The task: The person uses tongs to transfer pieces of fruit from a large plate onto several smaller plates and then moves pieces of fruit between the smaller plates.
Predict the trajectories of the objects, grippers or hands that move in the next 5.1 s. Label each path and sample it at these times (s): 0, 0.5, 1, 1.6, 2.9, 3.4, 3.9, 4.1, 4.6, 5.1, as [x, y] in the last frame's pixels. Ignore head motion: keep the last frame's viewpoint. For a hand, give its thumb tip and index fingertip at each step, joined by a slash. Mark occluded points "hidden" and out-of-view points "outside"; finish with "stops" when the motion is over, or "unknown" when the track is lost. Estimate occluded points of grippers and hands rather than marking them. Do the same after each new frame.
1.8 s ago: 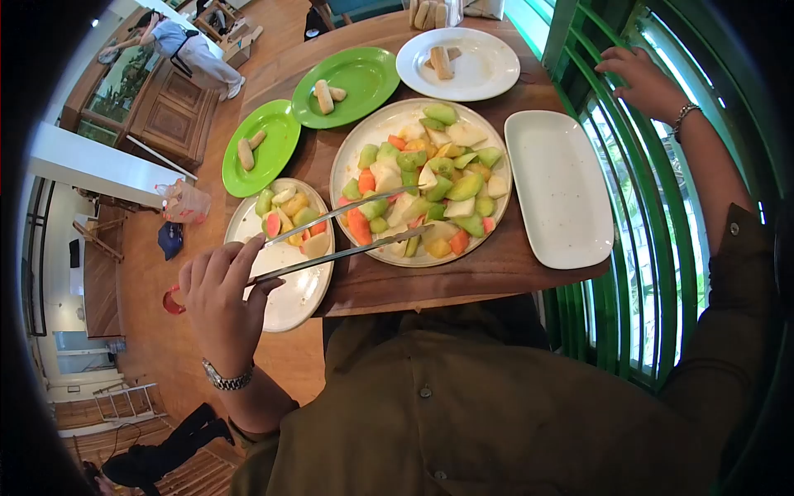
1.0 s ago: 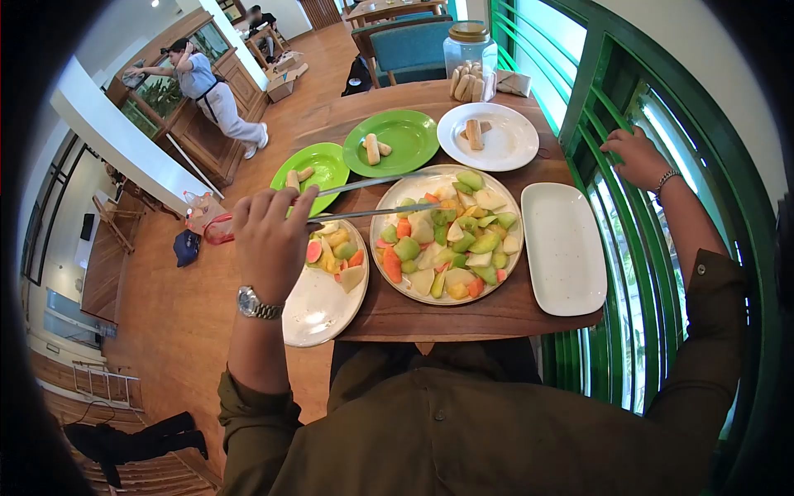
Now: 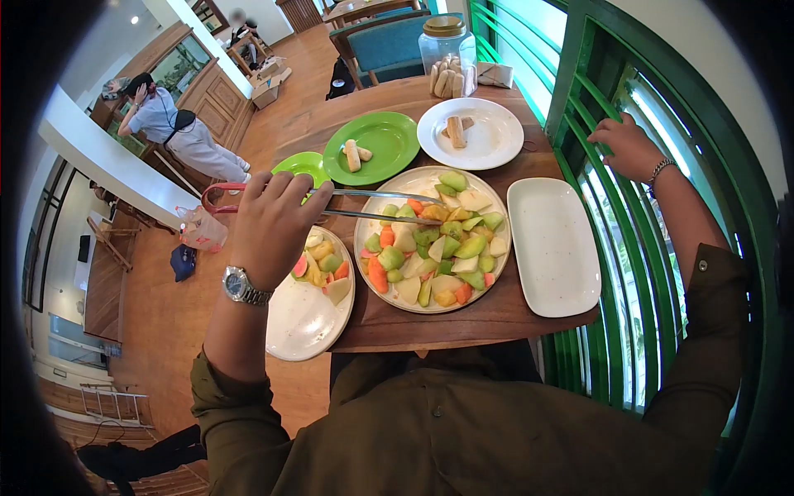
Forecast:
metal tongs with red handle: [325, 202] [340, 172] [342, 184] [288, 279] [235, 212] [242, 210] [229, 221] [231, 225] [232, 225] [278, 281]
yellow pineapple chunk: [434, 213] [434, 213] [435, 214] [415, 242] [288, 182] [302, 186] [310, 192] stops
left hand: [307, 199]/[324, 180] [336, 177]/[349, 162] [341, 183]/[348, 176] [266, 295]/[262, 272] [230, 218]/[222, 212] [235, 217]/[224, 215] [224, 233]/[212, 222] [227, 234]/[215, 225] [224, 248]/[212, 223] [263, 298]/[257, 266]

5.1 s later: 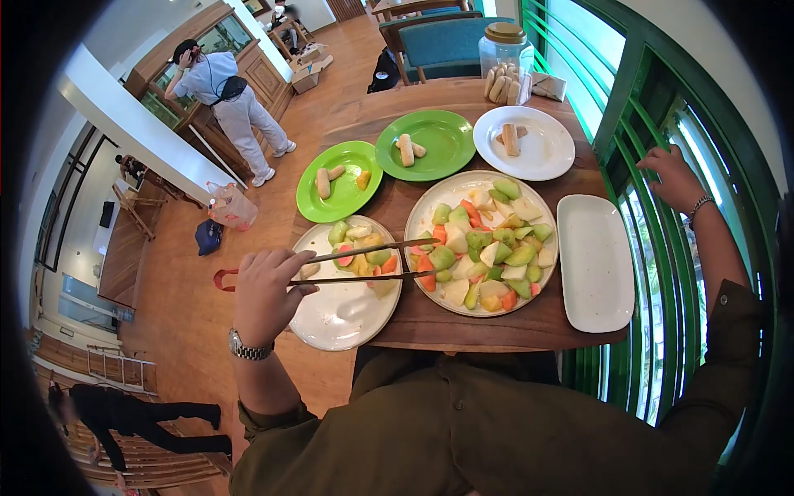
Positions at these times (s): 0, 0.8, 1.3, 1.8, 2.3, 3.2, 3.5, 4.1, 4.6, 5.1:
metal tongs with red handle: [329, 269] [316, 265] [285, 213] [304, 203] [290, 194] [345, 259] [349, 256] [335, 254] [347, 262] [352, 261]
pale green fruit chunk: [442, 258] [413, 228] [336, 171] [360, 169] stops
left hand: [311, 285]/[309, 252] [299, 282]/[293, 255] [280, 226]/[271, 229] [299, 207]/[289, 211] [281, 211]/[268, 207] [320, 279]/[316, 245] [322, 268]/[323, 241] [303, 274]/[301, 255] [327, 282]/[320, 248] [337, 270]/[334, 245]

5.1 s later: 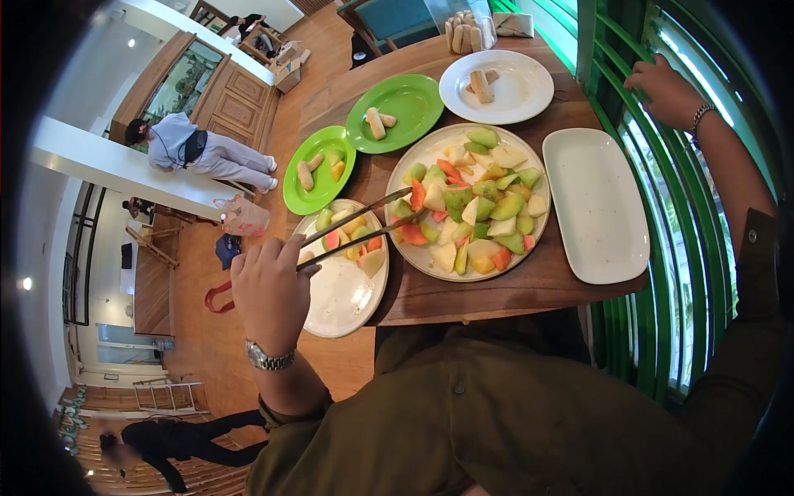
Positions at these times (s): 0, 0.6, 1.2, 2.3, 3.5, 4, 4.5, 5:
metal tongs with red handle: [320, 248] [298, 243] [284, 221] [284, 235] [324, 226] [324, 236] [327, 236] [301, 241]
orange papaya piece: [418, 196] [393, 174] [320, 164] [327, 177] stops
white fruit chunk: [435, 197] [435, 197] [435, 197] [435, 197] [435, 197] [436, 208] [432, 204] [393, 179]
left hand: [308, 260]/[299, 237] [276, 268]/[265, 246] [274, 241]/[268, 243] [276, 257]/[262, 239] [293, 239]/[295, 211] [291, 247]/[293, 221] [307, 251]/[303, 222] [282, 260]/[270, 235]

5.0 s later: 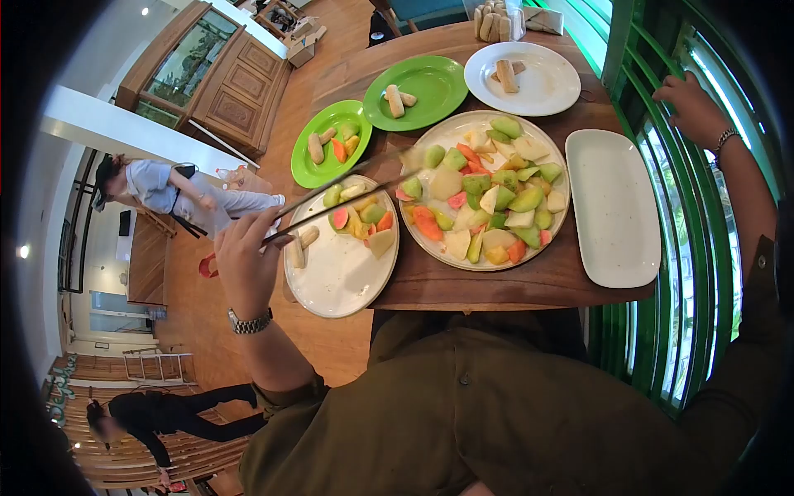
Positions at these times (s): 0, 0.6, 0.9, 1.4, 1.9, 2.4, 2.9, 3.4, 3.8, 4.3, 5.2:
metal tongs with red handle: [310, 215] [274, 168] [280, 169] [259, 164] [345, 246] [481, 191] [591, 152] [521, 154] [474, 107] [465, 89] [271, 144]
white fruit chunk: [412, 159] [335, 121] [341, 125] [337, 135] stops
light green fruit cube: [433, 156] [433, 156] [433, 156] [433, 156] [433, 156] [433, 156] [433, 156] [433, 156] [433, 156] [429, 145] [326, 164]
left hand: [287, 234]/[277, 205] [258, 189]/[249, 180] [269, 183]/[259, 176] [250, 185]/[240, 178] [333, 253]/[363, 232] [268, 420]/[246, 382] [234, 450]/[227, 445] [234, 442]/[211, 446] [227, 383]/[187, 356] [280, 241]/[284, 239] [279, 239]/[288, 243]
right hand: [679, 119]/[663, 97] [682, 117]/[663, 98] [681, 118]/[662, 98] [679, 119]/[662, 97] [470, 288]/[492, 264] [488, 272]/[485, 228] [614, 225]/[628, 198] [552, 167]/[535, 125] [499, 100]/[475, 75] [488, 77]/[472, 59] [266, 124]/[264, 121]

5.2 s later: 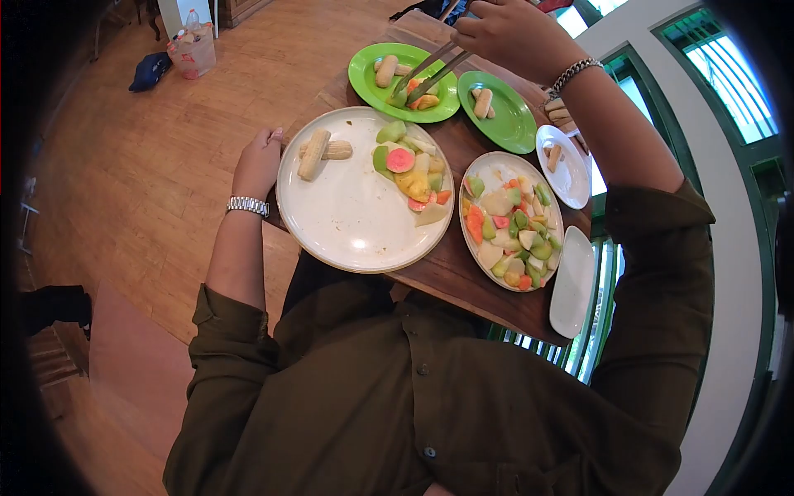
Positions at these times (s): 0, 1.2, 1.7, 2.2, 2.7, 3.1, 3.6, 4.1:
metal tongs with red handle: [453, 52] [582, 173] [592, 182] [596, 170] [520, 84] [517, 78] [526, 94] [602, 172]
pink guava piece: [468, 185] [468, 185] [475, 190] [482, 167] [412, 80] [418, 91] [412, 102] [412, 102]
right hand: [481, 41]/[481, 36] [604, 179]/[598, 160] [612, 191]/[607, 173] [617, 175]/[610, 159] [540, 85]/[529, 74] [528, 79]/[517, 70] [541, 93]/[528, 79] [628, 201]/[634, 182]

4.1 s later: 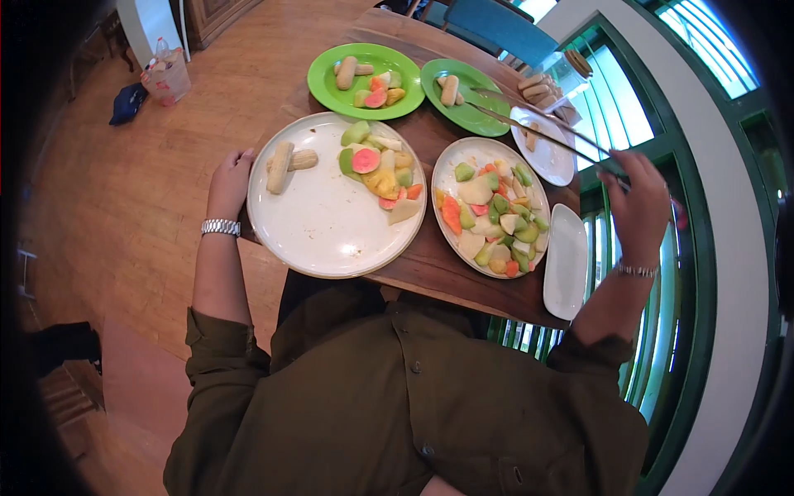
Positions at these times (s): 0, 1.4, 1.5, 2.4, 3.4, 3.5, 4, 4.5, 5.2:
metal tongs with red handle: [577, 144] [614, 253] [610, 248] [557, 128] [462, 46] [458, 42] [442, 30] [556, 89] [579, 195]
small yellow pineapple slice: hidden [527, 203] [527, 203] [483, 95] [361, 77] [360, 83] stops
right hand: [609, 171]/[613, 150] [625, 265]/[634, 245] [619, 262]/[628, 243] [558, 134]/[567, 127] [464, 43]/[463, 39] [461, 39]/[452, 32] [439, 29]/[450, 34] [574, 92]/[574, 73] [598, 200]/[596, 181]

